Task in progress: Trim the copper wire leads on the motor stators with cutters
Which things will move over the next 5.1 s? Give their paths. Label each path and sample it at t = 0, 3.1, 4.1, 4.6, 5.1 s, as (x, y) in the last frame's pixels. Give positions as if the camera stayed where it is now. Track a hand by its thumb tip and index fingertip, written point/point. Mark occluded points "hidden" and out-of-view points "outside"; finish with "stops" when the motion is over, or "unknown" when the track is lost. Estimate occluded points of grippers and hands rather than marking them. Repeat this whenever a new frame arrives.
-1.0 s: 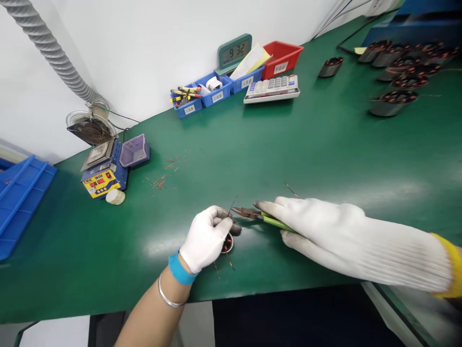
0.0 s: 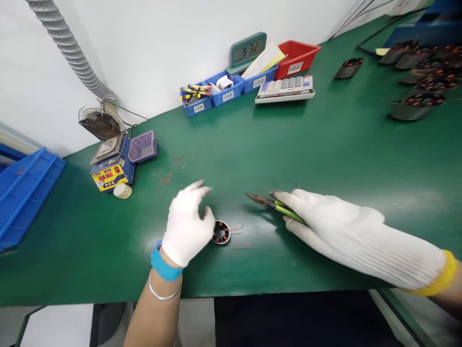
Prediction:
green-handled cutters: (279, 206) (320, 257) (291, 246) (280, 230) (280, 225)
copper-wound motor stator: (221, 232) (241, 231) (239, 232) (232, 238) (298, 185)
left hand: (204, 210)/(209, 190) (243, 231)/(249, 228) (242, 231)/(241, 234) (194, 186)/(186, 178) (206, 186)/(197, 180)
right hand: (289, 215)/(275, 195) (337, 280)/(294, 258) (300, 263)/(265, 231) (279, 237)/(269, 211) (298, 196)/(297, 189)

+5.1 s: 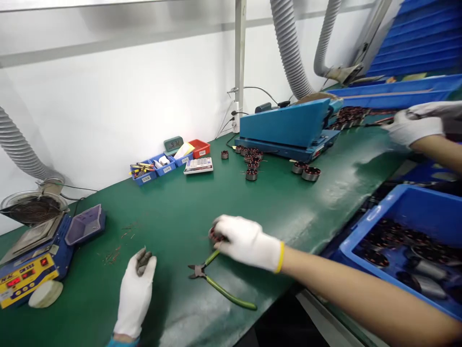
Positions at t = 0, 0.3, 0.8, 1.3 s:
copper-wound motor stator: (217, 234) (248, 178) (235, 171) (235, 171)
left hand: (153, 254)/(146, 249) (160, 255)/(152, 248) (170, 258)/(160, 249) (160, 256)/(152, 246)
right hand: (217, 244)/(216, 238) (244, 182)/(247, 178) (237, 187)/(246, 178) (188, 204)/(187, 195)

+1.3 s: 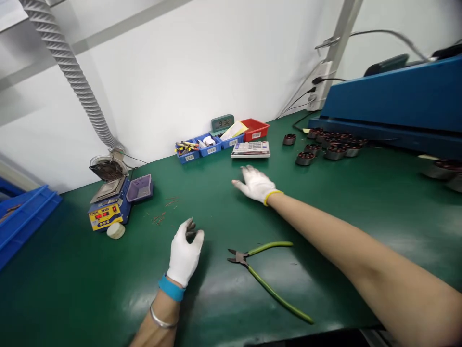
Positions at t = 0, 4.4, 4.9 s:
right hand: (232, 188)/(232, 179) outside unknown

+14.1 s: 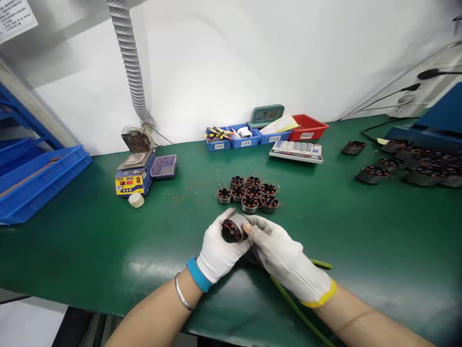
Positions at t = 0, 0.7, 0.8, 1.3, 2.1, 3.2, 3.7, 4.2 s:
copper-wound motor stator: (235, 228) (243, 256) (244, 257) (245, 255) (243, 256) (239, 261) (242, 264) (243, 263)
left hand: (255, 241)/(233, 212) (249, 280)/(227, 242) (250, 289)/(228, 248) (258, 272)/(249, 245) (231, 239)/(233, 242) (232, 264)/(239, 234) (247, 282)/(245, 265) (255, 279)/(238, 260)
right hand: (242, 220)/(236, 222) (282, 253)/(277, 237) (258, 253)/(256, 243) (269, 289)/(256, 298) (264, 265)/(265, 273) (260, 267)/(260, 275) (262, 253)/(262, 259) (272, 286)/(257, 287)

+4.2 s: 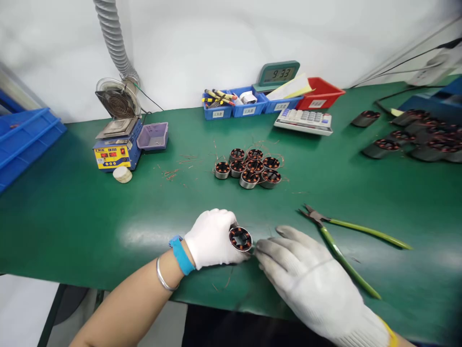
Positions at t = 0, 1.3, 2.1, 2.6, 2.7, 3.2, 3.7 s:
copper-wound motor stator: (240, 238) (243, 237) (266, 252) (260, 228) (262, 226) (253, 245) (242, 230)
left hand: (249, 251)/(233, 234) (248, 246)/(234, 233) (272, 300)/(263, 279) (271, 242)/(253, 229) (272, 248)/(251, 221) (265, 266)/(261, 234) (245, 239)/(243, 200)
right hand: (268, 259)/(252, 260) (262, 243)/(257, 248) (271, 254)/(277, 256) (282, 239)/(273, 246) (282, 237)/(275, 244) (274, 248)/(270, 256) unknown

